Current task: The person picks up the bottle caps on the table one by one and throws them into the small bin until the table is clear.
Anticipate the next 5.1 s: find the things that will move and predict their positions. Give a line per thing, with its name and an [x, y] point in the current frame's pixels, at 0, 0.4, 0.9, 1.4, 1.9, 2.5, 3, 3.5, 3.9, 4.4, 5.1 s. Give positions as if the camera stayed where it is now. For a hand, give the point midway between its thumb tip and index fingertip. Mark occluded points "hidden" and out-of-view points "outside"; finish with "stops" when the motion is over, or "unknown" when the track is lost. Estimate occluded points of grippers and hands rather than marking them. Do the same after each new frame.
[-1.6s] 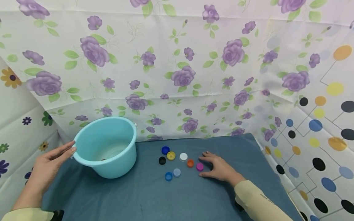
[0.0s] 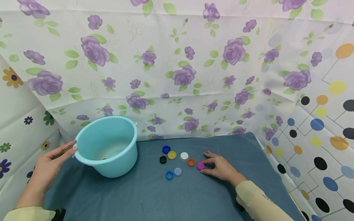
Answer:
pink bottle cap: [201, 166] [199, 161] [186, 142] [165, 131] [143, 126] [119, 130] [110, 138] [117, 150] hidden hidden hidden
right hand: [199, 166] [197, 161] [184, 144] [164, 132] [142, 128] [119, 132] [110, 139] [112, 138] [119, 132] [143, 127] [174, 133]

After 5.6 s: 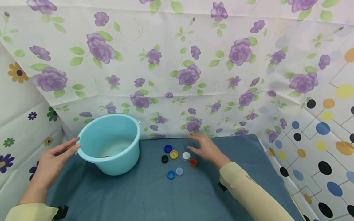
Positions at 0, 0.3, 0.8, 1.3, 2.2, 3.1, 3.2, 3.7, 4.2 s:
white bottle cap: [186, 156] [186, 156] [186, 156] [186, 156] [188, 155] [187, 145] [186, 144] [180, 137] [170, 129]
right hand: [185, 141] [184, 147] [181, 154] [182, 155] [184, 155] [184, 145] [183, 144] [177, 139] [166, 131]

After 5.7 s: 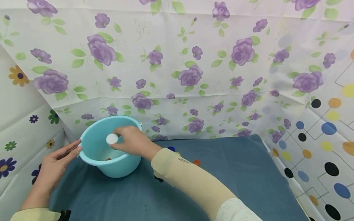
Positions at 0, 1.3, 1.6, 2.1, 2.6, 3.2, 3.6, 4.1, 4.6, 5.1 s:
right hand: [111, 141] [120, 134] [136, 130] [161, 133] [181, 141] [195, 154] [194, 160] [192, 161] [193, 163] [194, 164]

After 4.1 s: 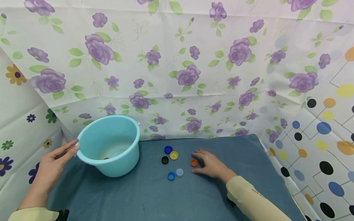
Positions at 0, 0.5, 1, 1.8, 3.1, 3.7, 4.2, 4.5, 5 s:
orange bottle cap: [194, 163] [194, 162] [194, 163] [194, 159] [160, 131] [124, 133] [111, 140] [110, 143] [113, 149]
right hand: [190, 161] [191, 162] [192, 163] [191, 159] [158, 134] [123, 136] [110, 143] stops

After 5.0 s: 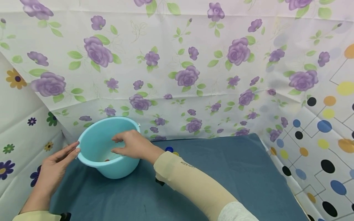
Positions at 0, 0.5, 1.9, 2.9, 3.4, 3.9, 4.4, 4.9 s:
right hand: [111, 146] [114, 144] [176, 147] [180, 166] [179, 169] [179, 170] [179, 172] [180, 169]

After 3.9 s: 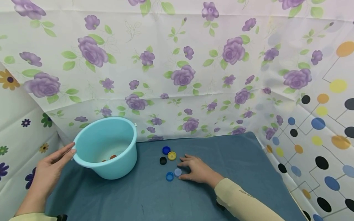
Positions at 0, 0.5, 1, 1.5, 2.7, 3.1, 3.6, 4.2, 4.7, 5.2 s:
pale blue translucent bottle cap: [178, 173] [178, 173] [179, 169] [178, 158] [151, 136] [135, 132] [114, 134] [108, 142] hidden hidden
right hand: [176, 170] [176, 172] [177, 168] [176, 158] [149, 137] [135, 134] [115, 135] [109, 143] stops

